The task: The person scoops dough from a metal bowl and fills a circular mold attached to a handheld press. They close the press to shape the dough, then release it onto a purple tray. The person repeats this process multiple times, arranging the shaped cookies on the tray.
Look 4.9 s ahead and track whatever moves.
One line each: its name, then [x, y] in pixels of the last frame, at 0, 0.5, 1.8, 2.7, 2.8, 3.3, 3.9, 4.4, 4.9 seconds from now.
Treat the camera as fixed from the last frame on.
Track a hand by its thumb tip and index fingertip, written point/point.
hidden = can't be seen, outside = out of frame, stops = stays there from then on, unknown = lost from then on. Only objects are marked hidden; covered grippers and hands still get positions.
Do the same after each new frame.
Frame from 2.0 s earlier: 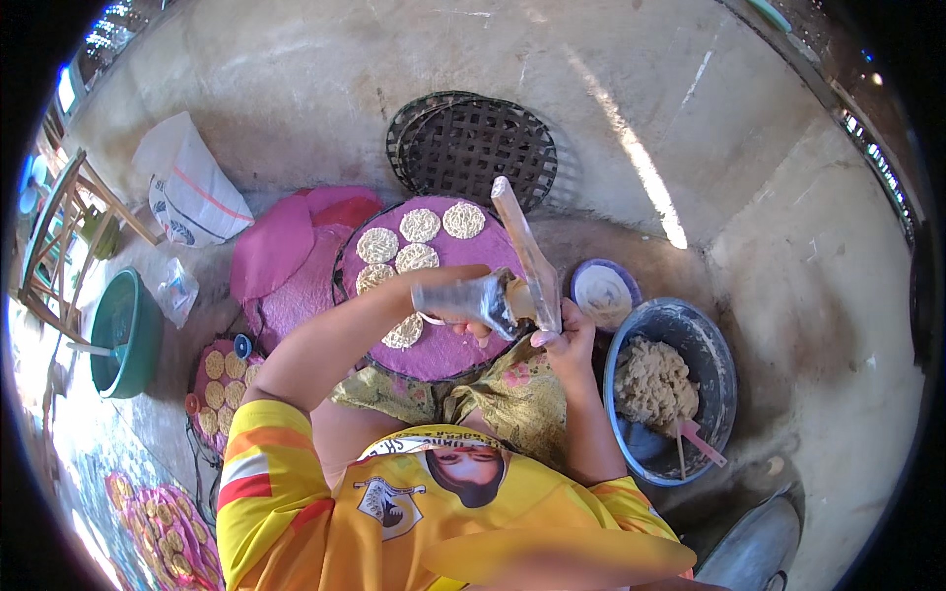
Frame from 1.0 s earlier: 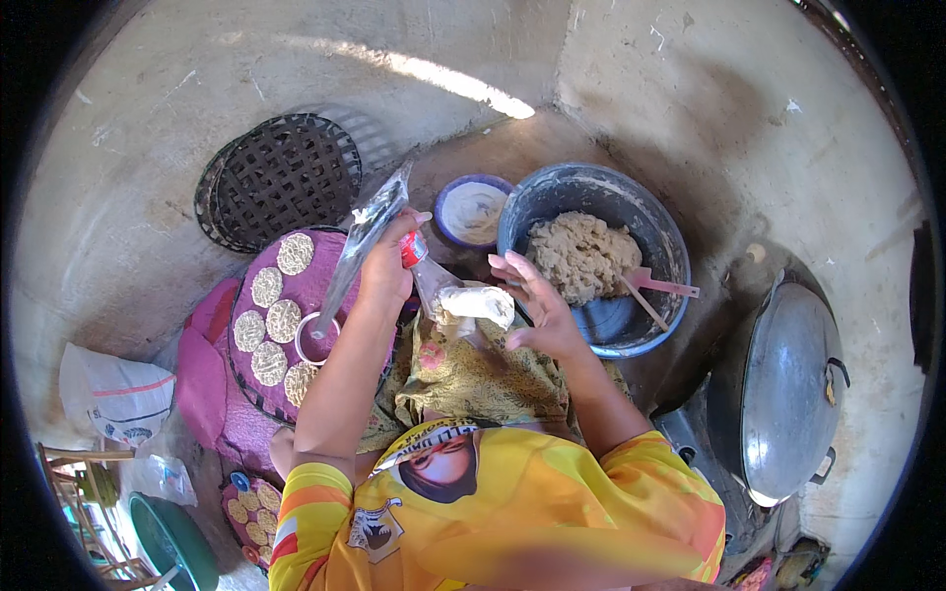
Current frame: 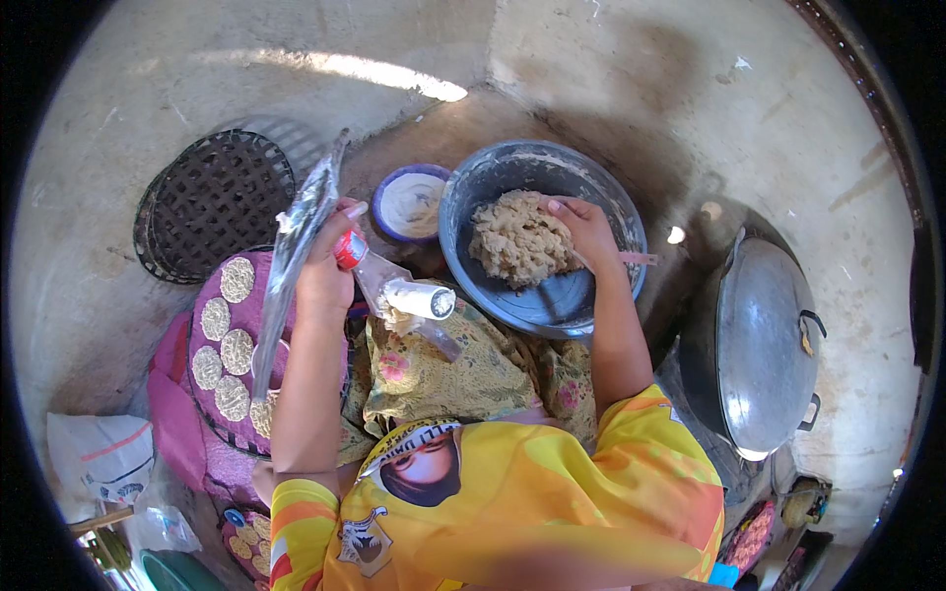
metal press handle with red cylinder mold: [307, 229] [310, 242] [331, 259] [445, 150] [424, 155] [457, 184] [446, 162] [399, 113] [128, 301]
wooden handle with white plunger: [406, 298] [403, 302] [407, 309] [426, 255] [388, 256] [396, 247] [411, 233] [402, 226] [270, 384]
wooden dough stick: [581, 259] [585, 258] hidden [545, 171] [536, 179] [547, 193] [569, 187] [545, 206] [620, 261]
left hand: [352, 214]/[342, 201] [365, 232]/[347, 201] [392, 260]/[371, 224] [471, 142]/[484, 133] [467, 156]/[471, 143] [445, 176]/[435, 148] [457, 161]/[445, 138] [431, 128]/[433, 112] [162, 374]/[163, 343]
right hand: [552, 210]/[548, 203] [595, 247]/[597, 244] [581, 259]/[586, 260] [582, 214]/[580, 185] [589, 208]/[583, 185] [586, 205]/[576, 191] [606, 203]/[603, 186] [570, 212]/[569, 207] [396, 249]/[397, 246]

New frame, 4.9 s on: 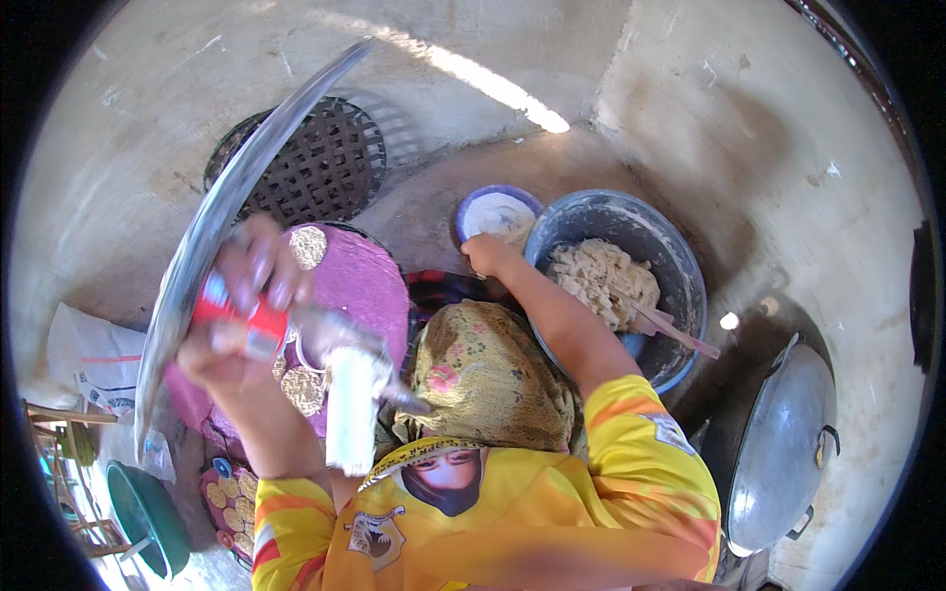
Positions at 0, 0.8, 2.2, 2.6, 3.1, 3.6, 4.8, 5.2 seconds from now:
metal press handle with red cylinder mold: [204, 251] [164, 480] [281, 417] [209, 379] [288, 345] [338, 357] [330, 329] [339, 298]
wooden handle with white plunger: [352, 387] [259, 485] [324, 495] [361, 430] [383, 336] [369, 400] [338, 301] [343, 274]
left hand: [228, 345]/[233, 307] [189, 503]/[175, 474] [288, 412]/[283, 370] [231, 381]/[239, 343] [301, 374]/[283, 355] [353, 367]/[349, 344] [341, 346]/[359, 350] [352, 307]/[369, 320]
right hand: [469, 263]/[470, 261] [471, 269]/[473, 272] [313, 438]/[293, 409] [353, 351]/[328, 374] [367, 288]/[358, 244] [304, 342]/[289, 250] [269, 248]/[302, 261] [267, 212]/[302, 228]

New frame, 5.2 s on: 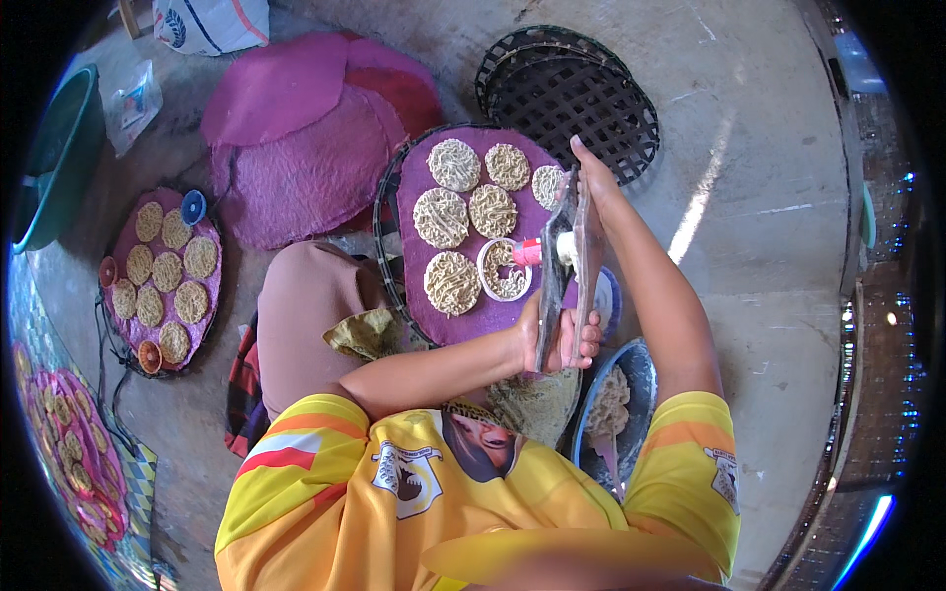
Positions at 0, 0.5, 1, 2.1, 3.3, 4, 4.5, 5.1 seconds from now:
metal press handle with red cylinder mold: [550, 257] [550, 266] [572, 262] [601, 255] [278, 181] [283, 180] [284, 180] [321, 179]
wooden handle with white plunger: [579, 254] [574, 263] [597, 262] [626, 269] [304, 176] [307, 175] [308, 175] [355, 174]
white ring mold: [504, 270] [504, 270] [504, 270] [504, 270] [504, 270] [504, 270] [502, 267] [495, 326]
left hand: [560, 279]/[590, 317] [555, 294]/[579, 333] [572, 293]/[580, 330] [549, 246]/[557, 340] [283, 209]/[320, 250] [285, 209]/[321, 250] [284, 208]/[322, 250] [319, 209]/[358, 275]
right hand: [573, 135]/[562, 171] [566, 148]/[560, 185] [612, 137]/[595, 158] [721, 299]/[723, 274] [499, 306]/[526, 267] [486, 315]/[524, 275] [484, 296]/[540, 239] [476, 359]/[540, 299]

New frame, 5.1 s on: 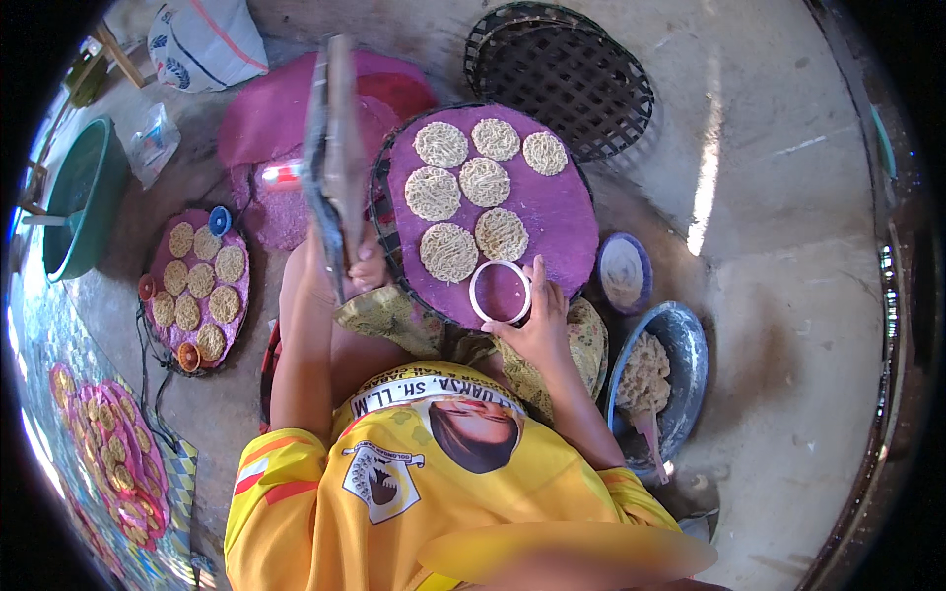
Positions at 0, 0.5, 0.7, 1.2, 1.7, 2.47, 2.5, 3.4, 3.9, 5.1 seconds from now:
metal press handle with red cylinder mold: [316, 174] [600, 355] [664, 358] [660, 363] [659, 367] [534, 235] [534, 243] [604, 264] [683, 284] [712, 289]
wooden handle with white plunger: [346, 165] [613, 378] [656, 385] [654, 388] [654, 389] [582, 199] [574, 206] [667, 340] [648, 379] [668, 366]
white ring mold: [500, 293] [417, 216] stops
left hand: [319, 201]/[360, 254] [520, 335]/[529, 365] [443, 322]/[461, 331] [404, 250]/[367, 229] [474, 159]/[444, 107] [549, 228]/[552, 188] [550, 238]/[557, 198] [609, 277]/[620, 254] [691, 315]/[694, 303] [715, 320]/[715, 312]
right hand: [489, 330]/[544, 262] [725, 363]/[687, 311] [719, 360]/[712, 333] [718, 389]/[704, 342] [727, 388]/[702, 342] [577, 292]/[594, 260] [571, 292]/[593, 264] [672, 373]/[627, 366] [624, 397]/[623, 383] [663, 411]/[658, 413]

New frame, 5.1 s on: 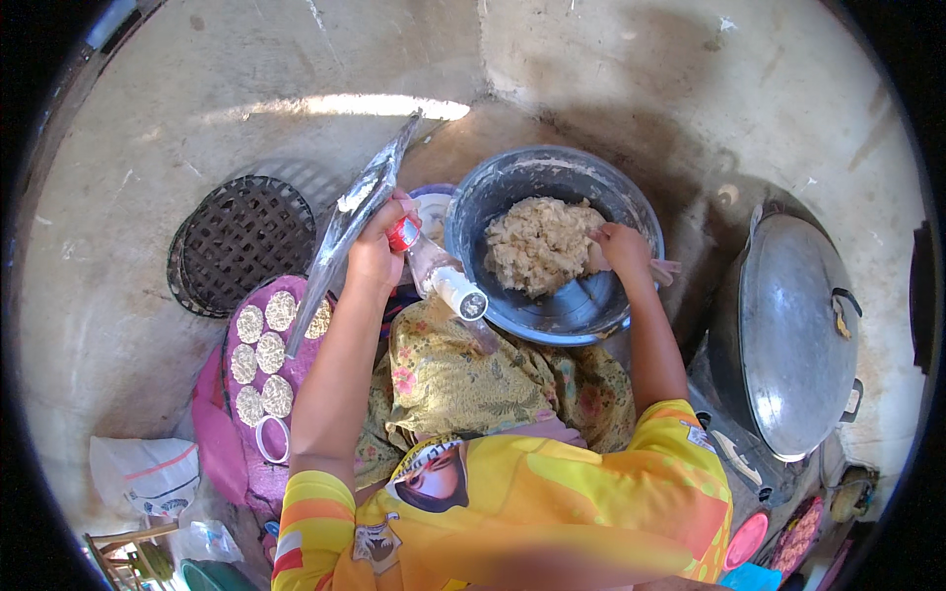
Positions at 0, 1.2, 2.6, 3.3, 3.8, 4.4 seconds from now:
metal press handle with red cylinder mold: [359, 211] [478, 210] [288, 195] [314, 160] [322, 264] [265, 312]
wooden handle with white plunger: [448, 284] [457, 281] [428, 209] [383, 217] [240, 329] [275, 394]
wooden dough stick: [650, 267] [514, 207] [497, 243] [529, 188] [506, 247] [241, 340]
left hand: [407, 204]/[402, 199] [480, 194]/[462, 178] [327, 145]/[316, 132] [332, 133]/[315, 111] [313, 255]/[293, 236] [252, 305]/[233, 292]
right hand: [595, 233]/[600, 236] [530, 234]/[524, 204] [529, 257]/[521, 240] [536, 233]/[524, 205] [410, 268]/[379, 245] [327, 301]/[298, 284]

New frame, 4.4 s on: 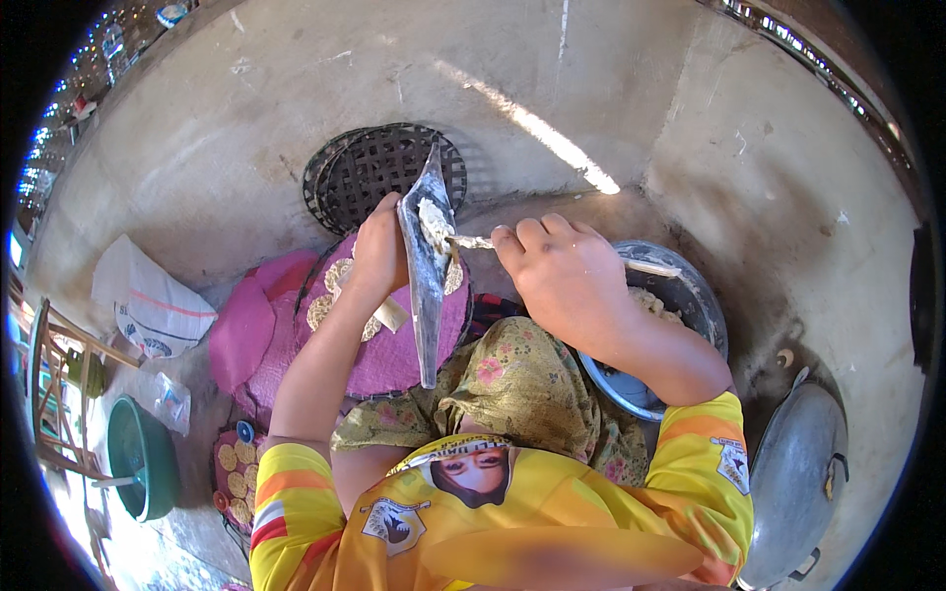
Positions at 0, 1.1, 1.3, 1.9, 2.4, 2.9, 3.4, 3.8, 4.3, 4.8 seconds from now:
metal press handle with red cylinder mold: [429, 244] [394, 292] [393, 304] [339, 281] [354, 283] [353, 331] [382, 339] [356, 317] [355, 336] [346, 341]
wooden handle with white plunger: [387, 313] [344, 368] [348, 374] [350, 368] [458, 394] [451, 317] [378, 357] [394, 333] [368, 299] [350, 309]
wooden dough stick: [485, 242] [434, 279] [541, 293] [477, 310] [650, 374] [650, 374] hidden hidden hidden hidden
left hand: [422, 231]/[411, 210] [374, 273]/[372, 259] [387, 284]/[375, 281] [354, 276]/[354, 250] [370, 308]/[402, 293] [366, 342]/[350, 318] [378, 377]/[372, 356] [362, 352]/[363, 329] [358, 353]/[407, 338] [346, 357]/[368, 345]
right hand: [539, 263]/[521, 238] [478, 288]/[467, 276] [460, 308]/[447, 291] [519, 309]/[523, 312] [501, 336]/[476, 334] [441, 260]/[430, 247] [370, 347]/[373, 261] [351, 228]/[327, 193] [327, 254]/[333, 266] [296, 268]/[327, 286]

